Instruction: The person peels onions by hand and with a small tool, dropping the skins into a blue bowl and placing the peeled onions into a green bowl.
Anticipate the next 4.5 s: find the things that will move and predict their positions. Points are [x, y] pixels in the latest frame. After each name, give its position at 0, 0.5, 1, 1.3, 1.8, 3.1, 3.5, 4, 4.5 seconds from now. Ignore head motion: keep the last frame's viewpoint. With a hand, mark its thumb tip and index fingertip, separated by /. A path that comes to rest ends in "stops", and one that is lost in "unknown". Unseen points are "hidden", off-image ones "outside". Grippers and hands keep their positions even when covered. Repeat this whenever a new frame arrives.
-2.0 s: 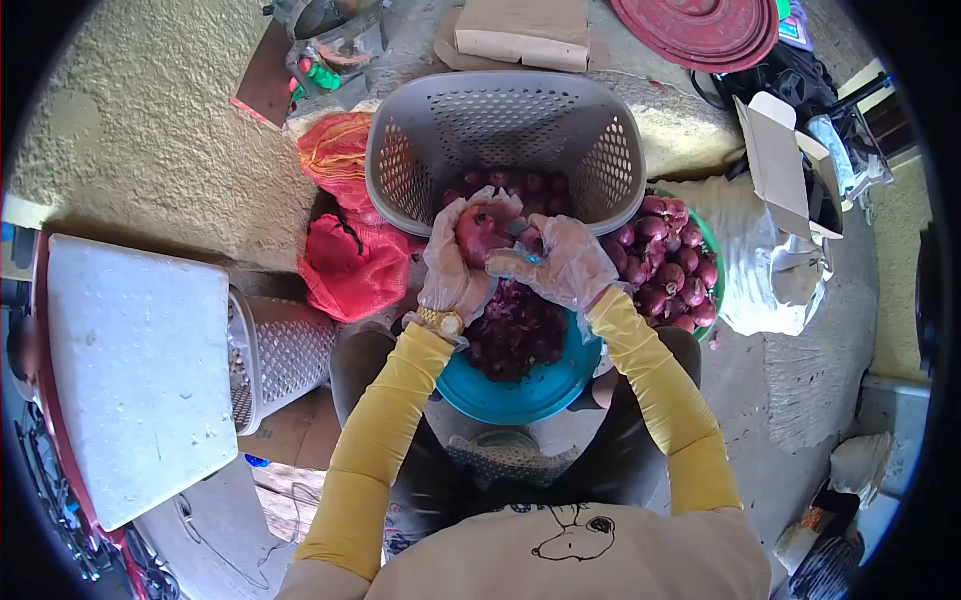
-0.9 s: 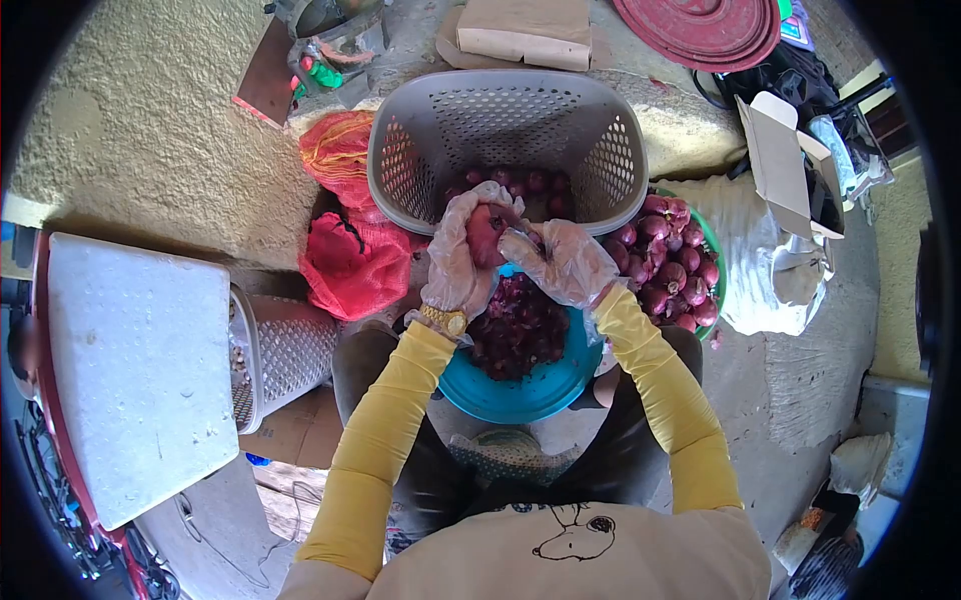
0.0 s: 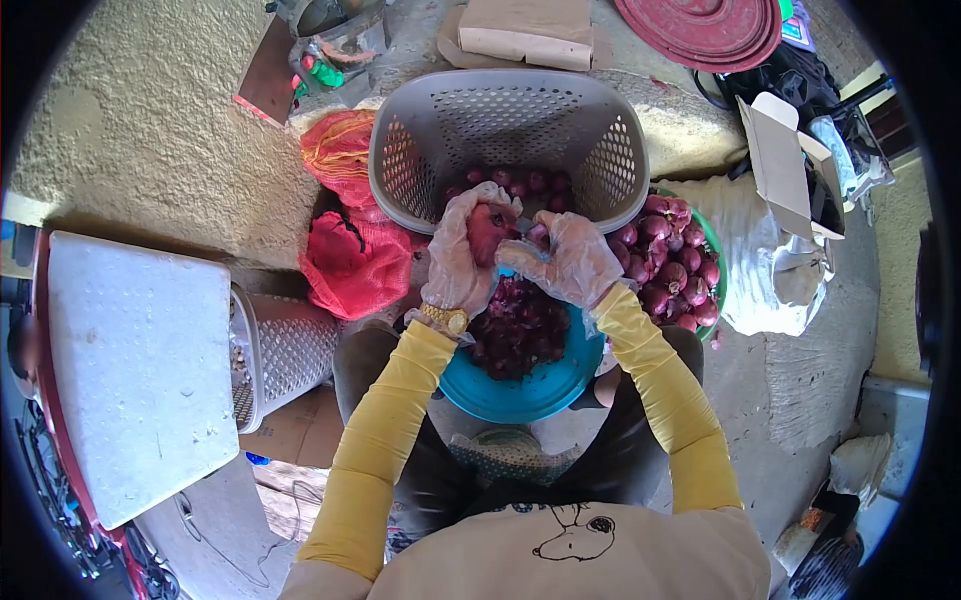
small blue-handled knife: [522, 229] [521, 229] [519, 227] [518, 227] hidden [538, 252] [540, 256] [544, 252] [548, 249]
left hand: [471, 196]/[491, 197] [477, 200]/[496, 196] [471, 201]/[494, 193] [470, 201]/[494, 193] [474, 205]/[496, 188] [487, 204]/[511, 209] [489, 200]/[515, 210] [477, 199]/[496, 200] [503, 251]/[498, 206]
right hand: [497, 263]/[532, 235] [496, 258]/[520, 242] [495, 262]/[524, 240] [495, 258]/[523, 242] [508, 240]/[532, 242] [505, 283]/[536, 229] [506, 277]/[528, 229] [501, 285]/[509, 248] [511, 249]/[538, 237]

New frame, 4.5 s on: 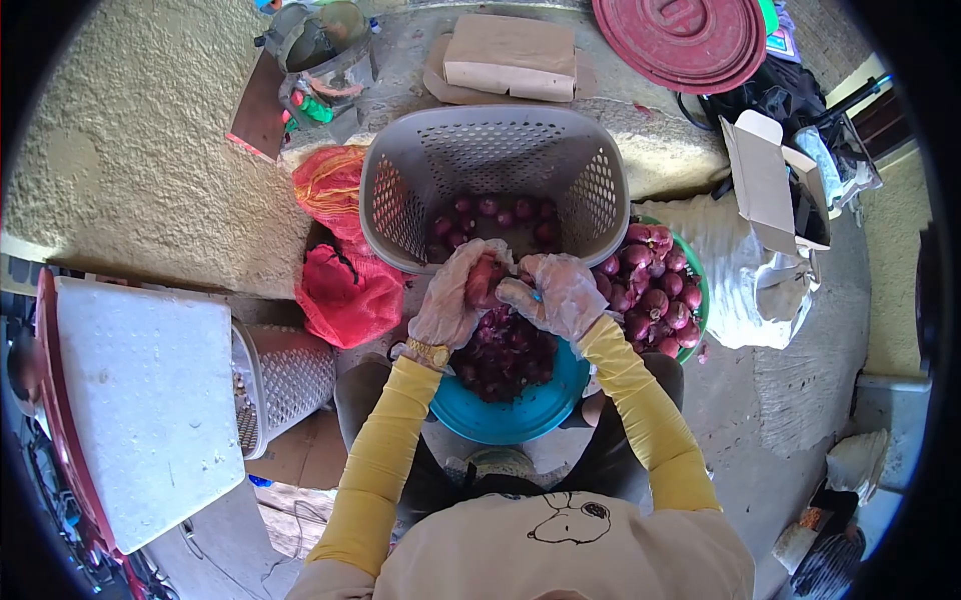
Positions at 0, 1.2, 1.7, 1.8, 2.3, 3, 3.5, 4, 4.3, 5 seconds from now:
large red onion: [483, 280] [455, 267] [448, 267] [449, 266] [469, 277] [472, 278] [469, 275] [472, 277] [472, 276] [480, 278]
small blue-handled knife: [532, 292] hidden hidden hidden [501, 267] [504, 268] [506, 268] [505, 269] [506, 267] hidden
left hand: [492, 291]/[486, 247] [433, 236]/[459, 230] [420, 241]/[451, 229] [419, 238]/[451, 227] [447, 239]/[482, 234] [453, 241]/[486, 238] [442, 237]/[475, 236] [449, 237]/[482, 237] [448, 237]/[482, 235] [456, 238]/[491, 245]
right hand: [497, 295]/[523, 280] [488, 353]/[520, 339] [488, 344]/[513, 311] [485, 326]/[511, 300] [478, 300]/[501, 273] [490, 281]/[501, 285] [484, 300]/[505, 280] [483, 294]/[502, 272] [485, 291]/[502, 270] [493, 279]/[505, 279]

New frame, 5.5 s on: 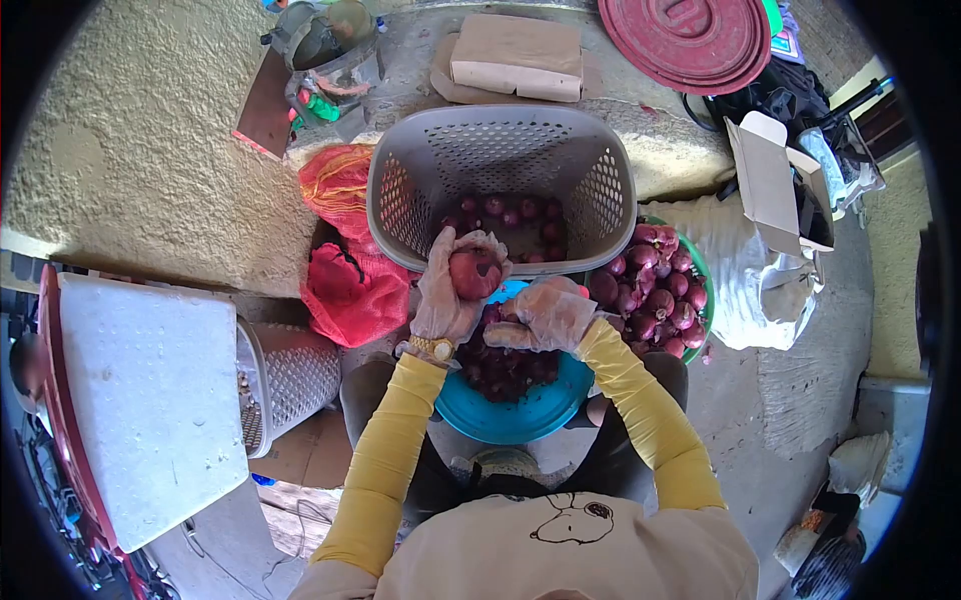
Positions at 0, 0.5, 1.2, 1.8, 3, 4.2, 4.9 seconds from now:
large red onion: [475, 273] [481, 271] [492, 282] [489, 279] [483, 277] [488, 270] [493, 267]
small blue-handled knife: hidden [533, 297] [529, 297] hidden hidden [521, 285] [519, 267]
left hand: [447, 231]/[482, 240] [448, 231]/[492, 238] [470, 236]/[512, 252] [464, 235]/[504, 247] [456, 236]/[495, 243] [465, 239]/[493, 229] [472, 244]/[496, 231]
right hand: [492, 340]/[511, 317] [495, 311]/[519, 278] [496, 322]/[532, 283] [492, 319]/[517, 293] [493, 321]/[508, 294] [490, 306]/[524, 278] [493, 299]/[512, 259]

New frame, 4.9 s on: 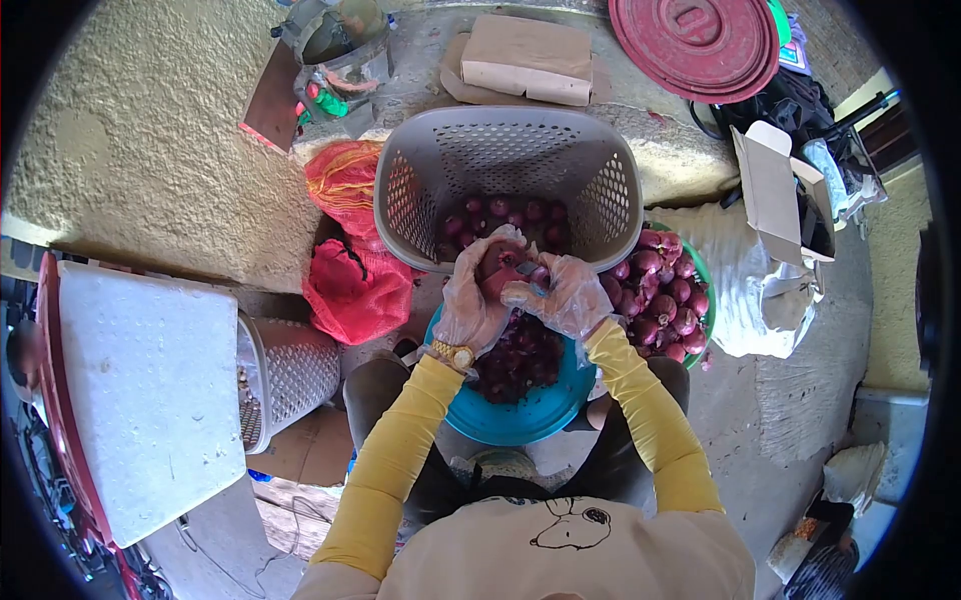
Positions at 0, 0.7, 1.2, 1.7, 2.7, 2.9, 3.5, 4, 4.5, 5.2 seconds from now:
large red onion: [502, 268] [501, 267] [501, 266] [500, 266] [506, 267] [506, 266] [510, 276] [497, 272] [472, 259] [503, 267]
small blue-handled knife: [527, 268] [529, 267] [526, 268] [527, 270] [542, 291] [538, 291] hidden hidden hidden [545, 286]
left hand: [481, 244]/[506, 232] [484, 241]/[510, 233] [484, 242]/[507, 236] [483, 240]/[506, 234] [485, 242]/[514, 234] [485, 242]/[514, 235] [503, 260]/[507, 248] [476, 246]/[495, 245] [441, 227]/[472, 229] [504, 285]/[501, 240]
right hand: [501, 300]/[520, 260] [503, 297]/[528, 274] [504, 295]/[521, 278] [504, 294]/[520, 279] [507, 305]/[531, 282] [505, 303]/[538, 272] [516, 289]/[530, 288] [501, 337]/[522, 322] [498, 355]/[515, 316] [510, 301]/[559, 277]

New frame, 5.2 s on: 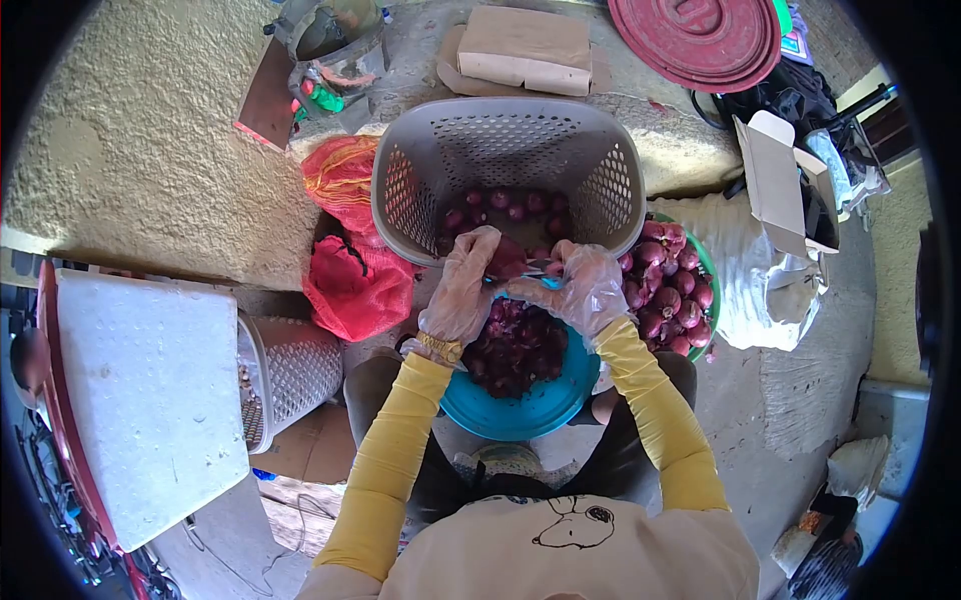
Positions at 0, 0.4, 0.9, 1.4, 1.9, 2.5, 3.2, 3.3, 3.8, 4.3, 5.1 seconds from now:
large red onion: [503, 261] [507, 261] [484, 248] [475, 254] [506, 263] [508, 265] [505, 267] [505, 266] [501, 263] [479, 257] [507, 270]
left hand: [505, 279]/[501, 233] [501, 262]/[494, 227] [453, 224]/[477, 226] [446, 222]/[485, 222] [478, 235]/[516, 237] [486, 241]/[511, 238] [480, 236]/[514, 239] [480, 235]/[514, 238] [472, 230]/[507, 236] [449, 224]/[487, 226] [494, 246]/[518, 245]
right hand: [511, 296]/[561, 270] [511, 284]/[550, 266] [502, 340]/[525, 314] [510, 333]/[534, 301] [506, 303]/[545, 269] [503, 305]/[536, 272] [511, 281]/[526, 282] [511, 285]/[527, 284] [502, 334]/[537, 315] [505, 351]/[543, 322] [509, 312]/[546, 270]

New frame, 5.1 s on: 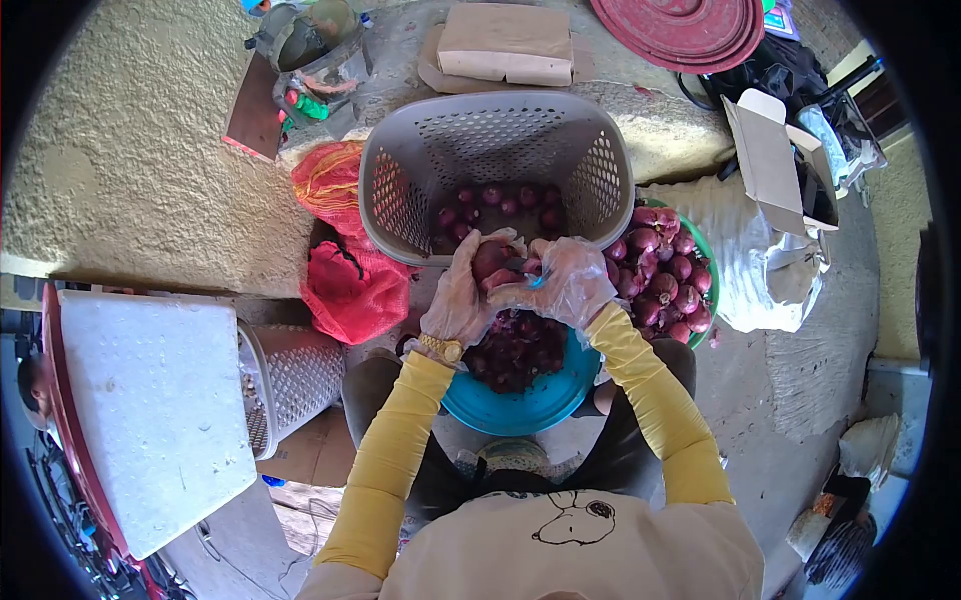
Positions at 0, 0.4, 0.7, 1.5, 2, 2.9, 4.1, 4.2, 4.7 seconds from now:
large red onion: [494, 264] [495, 263] [494, 264] [492, 256] [494, 257] [470, 253] [493, 263] stops
small blue-handled knife: [533, 280] [517, 266] [520, 268] [528, 275] [526, 276] hidden [532, 278] stops
left hand: [479, 242]/[504, 239] [479, 239]/[505, 237] [468, 234]/[506, 239] [463, 230]/[497, 228] [475, 234]/[501, 228] [439, 223]/[475, 224] [471, 230]/[513, 234] stops
right hand: [496, 306]/[533, 262] [496, 298]/[521, 263] [500, 282]/[513, 272] [501, 302]/[528, 260] [499, 298]/[524, 272] [494, 326]/[519, 300] [497, 302]/[522, 257] [498, 302]/[522, 254] [496, 299]/[524, 266]

